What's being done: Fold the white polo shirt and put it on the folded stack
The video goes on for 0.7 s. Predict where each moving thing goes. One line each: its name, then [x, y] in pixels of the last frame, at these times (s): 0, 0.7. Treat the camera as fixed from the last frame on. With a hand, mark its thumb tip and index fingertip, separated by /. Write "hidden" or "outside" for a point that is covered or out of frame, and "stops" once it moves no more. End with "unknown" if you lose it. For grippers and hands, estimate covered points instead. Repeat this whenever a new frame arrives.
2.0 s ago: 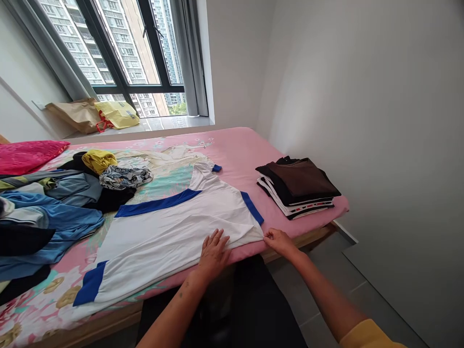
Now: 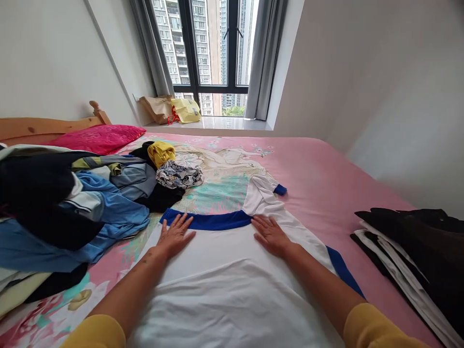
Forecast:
white polo shirt with blue trim: [228, 276] [228, 259]
left hand: [194, 231]/[193, 217] [178, 218]/[182, 208]
right hand: [255, 235]/[251, 221] [284, 188]/[285, 188]

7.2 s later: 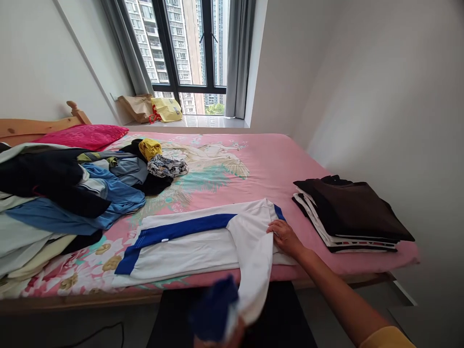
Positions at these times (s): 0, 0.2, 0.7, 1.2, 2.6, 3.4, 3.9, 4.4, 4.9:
white polo shirt with blue trim: [207, 246] [211, 248] [218, 250] [217, 247] [219, 249] [219, 247] [217, 254] [215, 254] [208, 253]
right hand: [273, 233]/[267, 233] [271, 234]/[266, 234] [270, 238]/[268, 235] [270, 237]/[268, 235] [271, 236]/[268, 234] [237, 283]/[236, 270] [247, 263]/[246, 255] [243, 235]/[252, 231] [200, 257]/[204, 242]

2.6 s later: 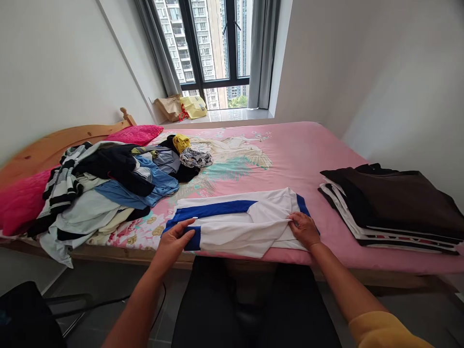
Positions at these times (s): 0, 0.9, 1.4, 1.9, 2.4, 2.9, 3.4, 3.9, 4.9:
white polo shirt with blue trim: [239, 225] [240, 224] [237, 227] [235, 225] [229, 214] [232, 219] [238, 221] [238, 225] [237, 220]
left hand: [196, 231]/[195, 221] [202, 228]/[199, 228] [228, 185]/[226, 188] [246, 137]/[240, 143] [282, 130]/[272, 137] [227, 133]/[221, 139] [181, 209]/[179, 210] [174, 217]/[174, 212] [194, 213]/[195, 207]
right hand: [290, 221]/[288, 219] [255, 255]/[254, 243] [264, 240]/[264, 233] [262, 216]/[270, 213] [223, 229]/[226, 218] [227, 226]/[237, 213] [227, 231]/[233, 223] [227, 231]/[236, 220] [228, 229]/[236, 218]

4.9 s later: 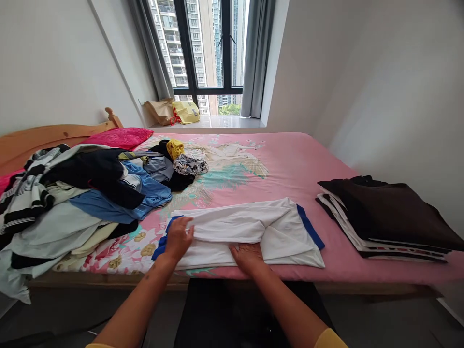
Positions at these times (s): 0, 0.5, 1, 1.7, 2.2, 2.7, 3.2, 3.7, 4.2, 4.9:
white polo shirt with blue trim: [241, 235] [235, 234] [235, 232] [232, 238] [231, 233] [230, 230] [228, 232] [235, 236] [239, 233] [239, 234]
left hand: [194, 228]/[194, 221] [256, 246]/[253, 243] [261, 231]/[255, 238] [264, 246]/[261, 254] [258, 242]/[264, 229] [258, 239]/[260, 232] [254, 235]/[255, 228] [247, 212]/[249, 210] [250, 200]/[250, 202] [259, 205]/[258, 200]
right hand: [231, 245]/[238, 232] [274, 228]/[272, 230] [280, 205]/[279, 207] [284, 197]/[283, 197] [289, 209]/[284, 202] [292, 196]/[293, 201] [280, 196]/[281, 200] [280, 199]/[281, 198] [280, 195]/[280, 196] [287, 194]/[286, 189]

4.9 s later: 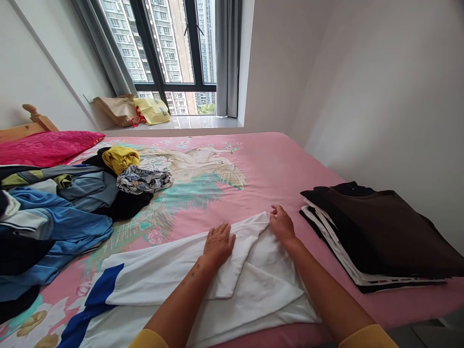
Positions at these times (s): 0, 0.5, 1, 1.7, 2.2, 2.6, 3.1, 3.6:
white polo shirt with blue trim: [207, 285] [193, 286] [189, 291] [190, 293] [201, 299] [208, 303] stops
left hand: [233, 235]/[232, 225] [233, 234]/[229, 221] [232, 300]/[235, 272] [225, 289]/[230, 269] [159, 320]/[161, 289] [69, 328]/[87, 303] outside/[63, 340] outside/[67, 335]
right hand: [267, 215]/[266, 207] [267, 222]/[263, 212] [269, 228]/[260, 218] [265, 224]/[256, 214] [216, 268]/[218, 247] [168, 320]/[172, 290] [85, 346]/[95, 305] [105, 315]/[109, 293]

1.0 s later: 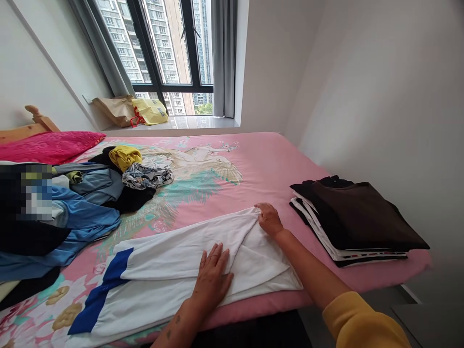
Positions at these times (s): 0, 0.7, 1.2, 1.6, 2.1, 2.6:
white polo shirt with blue trim: [192, 269] [192, 270] [202, 274] [208, 277] stops
left hand: [228, 275]/[231, 253] [223, 265]/[227, 250] [167, 290]/[168, 267] [92, 298]/[104, 281] [62, 341]/[85, 311] [85, 343]/[88, 307]
right hand: [261, 217]/[253, 209] [257, 213]/[250, 205] [215, 249]/[216, 233] [175, 291]/[177, 269] [106, 312]/[112, 281] [121, 289]/[122, 273]

